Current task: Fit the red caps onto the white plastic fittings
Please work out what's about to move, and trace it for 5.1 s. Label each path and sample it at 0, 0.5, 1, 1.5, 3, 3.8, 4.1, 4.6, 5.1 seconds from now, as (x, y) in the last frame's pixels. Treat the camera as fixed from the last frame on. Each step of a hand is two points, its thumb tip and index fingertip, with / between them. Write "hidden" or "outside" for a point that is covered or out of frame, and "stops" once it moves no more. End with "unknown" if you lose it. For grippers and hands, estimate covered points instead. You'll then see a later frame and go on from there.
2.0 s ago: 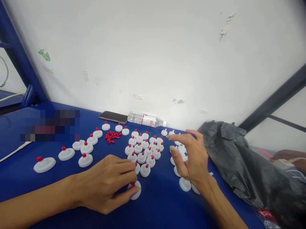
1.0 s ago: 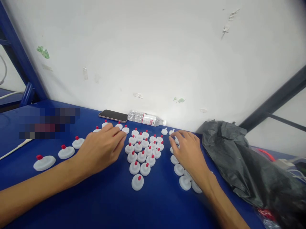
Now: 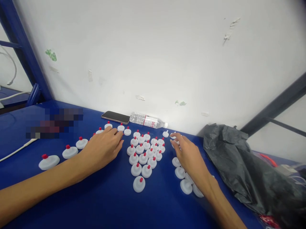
white plastic fitting: (175, 142) (170, 141) (151, 160) (147, 162) (155, 132) (152, 136) stops
small red cap: hidden hidden (145, 154) (142, 156) hidden (154, 132) stops
left hand: (120, 140)/(119, 141) (132, 145)/(133, 144) (134, 162)/(143, 159) (134, 160)/(142, 157) (119, 138)/(116, 140) (114, 144)/(117, 146) (114, 144)/(116, 147) (115, 145)/(117, 148) (117, 141)/(119, 141)
right hand: (174, 141)/(170, 138) (167, 145)/(171, 135) (143, 168)/(144, 155) (144, 168)/(142, 152) (156, 129)/(157, 128) (166, 126)/(165, 127) (157, 129)/(157, 133) (154, 131)/(154, 136) (166, 127)/(166, 127)

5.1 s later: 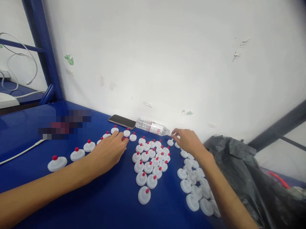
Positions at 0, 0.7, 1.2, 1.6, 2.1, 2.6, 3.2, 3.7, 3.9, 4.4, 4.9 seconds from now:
white plastic fitting: (177, 145) (179, 146) (169, 131) (152, 150) (149, 144) (146, 147) (160, 134) (156, 136) (156, 137) (155, 139) (153, 139)
small red cap: hidden hidden hidden hidden (146, 140) (142, 145) (158, 131) (158, 132) (158, 133) (157, 134) (155, 135)
left hand: (123, 146)/(125, 146) (125, 145)/(125, 149) (135, 143)/(138, 141) (139, 150)/(144, 146) (138, 146)/(142, 143) (136, 146)/(139, 151) (127, 143)/(125, 146) (124, 145)/(124, 145) (124, 145)/(123, 145) (125, 146)/(124, 145) (119, 146)/(124, 146)
right hand: (172, 136)/(172, 136) (179, 146)/(176, 142) (170, 137)/(168, 128) (151, 157)/(144, 136) (149, 151)/(142, 133) (150, 152)/(138, 141) (160, 132)/(160, 131) (161, 136)/(157, 135) (160, 136)/(157, 136) (158, 134)/(156, 136) (166, 129)/(164, 133)

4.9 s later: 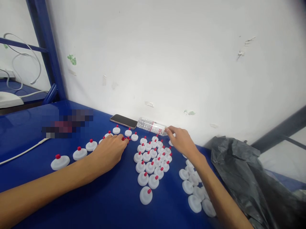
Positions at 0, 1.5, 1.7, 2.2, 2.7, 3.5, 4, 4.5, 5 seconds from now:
white plastic fitting: (159, 144) (162, 141) (166, 139) (163, 132) (160, 135) (161, 144) stops
white plastic fitting: (171, 143) (171, 143) (171, 143) hidden hidden hidden (172, 142) (173, 135) (169, 154)
left hand: (120, 146)/(125, 145) (119, 146)/(124, 147) (119, 146)/(124, 147) (118, 146)/(124, 147) (119, 146)/(123, 148) (119, 145)/(125, 147) (121, 146)/(125, 149) (130, 143)/(131, 146) (144, 153)/(149, 151)
right hand: (168, 129)/(166, 133) (165, 138)/(164, 139) (168, 135)/(168, 136) (165, 130)/(162, 130) (163, 133)/(160, 134) (164, 136)/(163, 139) (172, 143)/(174, 140) (172, 137)/(173, 134) (168, 159)/(168, 149)

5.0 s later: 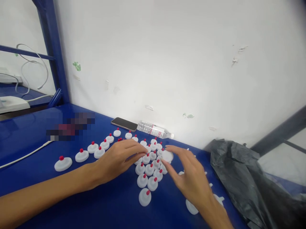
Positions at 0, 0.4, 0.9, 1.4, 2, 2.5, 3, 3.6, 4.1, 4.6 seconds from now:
white plastic fitting: (167, 156) (157, 165) (156, 166) (154, 169) (152, 171) (151, 172) (173, 129) (160, 142) stops
small red cap: (148, 154) (149, 157) (152, 162) (151, 162) (148, 165) (146, 168) (169, 124) (162, 138) stops
left hand: (143, 155)/(147, 153) (144, 163)/(153, 161) (145, 167)/(154, 163) (140, 164)/(151, 165) (139, 168)/(142, 176) (141, 170)/(142, 180) unknown
right hand: (166, 161)/(166, 151) (156, 169)/(154, 154) (154, 172)/(153, 156) (152, 176)/(151, 159) (151, 177)/(152, 156) (153, 176)/(146, 161) (169, 129)/(168, 129) (164, 140)/(160, 139) (182, 136)/(179, 137) (184, 151)/(184, 148)

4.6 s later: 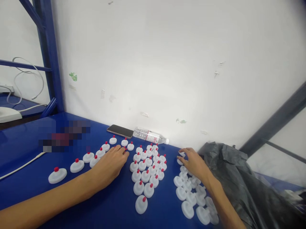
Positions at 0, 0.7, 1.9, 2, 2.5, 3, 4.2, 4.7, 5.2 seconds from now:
white plastic fitting: hidden hidden hidden hidden hidden hidden (182, 161) (183, 162) (182, 151)
left hand: (121, 160)/(124, 160) (123, 160)/(123, 161) (123, 161)/(123, 162) (123, 161)/(123, 162) (123, 161)/(123, 161) (122, 160)/(123, 161) (125, 159)/(126, 162) (127, 156)/(129, 158) (128, 153)/(131, 155)
right hand: (180, 156)/(179, 152) (163, 157)/(159, 156) (167, 153)/(161, 153) (167, 153)/(162, 153) (167, 153)/(161, 153) (170, 152)/(165, 154) (185, 161)/(187, 161) (183, 167)/(183, 165) (181, 151)/(178, 146)

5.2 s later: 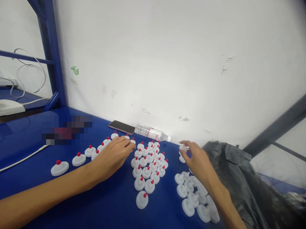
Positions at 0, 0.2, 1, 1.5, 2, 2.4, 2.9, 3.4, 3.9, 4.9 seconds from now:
white plastic fitting: (184, 149) (175, 147) (150, 167) (146, 175) (145, 172) (145, 172) (177, 150) (172, 152) (163, 151) (163, 151)
small red cap: hidden hidden (145, 159) (143, 167) (142, 166) (157, 155) (172, 145) (169, 146) (165, 147) (165, 147)
left hand: (130, 149)/(132, 151) (136, 149)/(137, 151) (140, 166)/(148, 168) (139, 165)/(142, 169) (139, 166)/(138, 176) (139, 168)/(137, 181) (134, 150)/(129, 156) (123, 152)/(121, 151) (121, 154)/(121, 153) (119, 155)/(123, 155)
right hand: (183, 149)/(180, 144) (175, 149)/(175, 139) (148, 171)/(145, 159) (146, 183)/(139, 181) (150, 177)/(141, 178) (148, 178)/(140, 183) (175, 148)/(169, 144) (175, 152)/(170, 149) (174, 150)/(168, 146) (183, 153)/(184, 155)

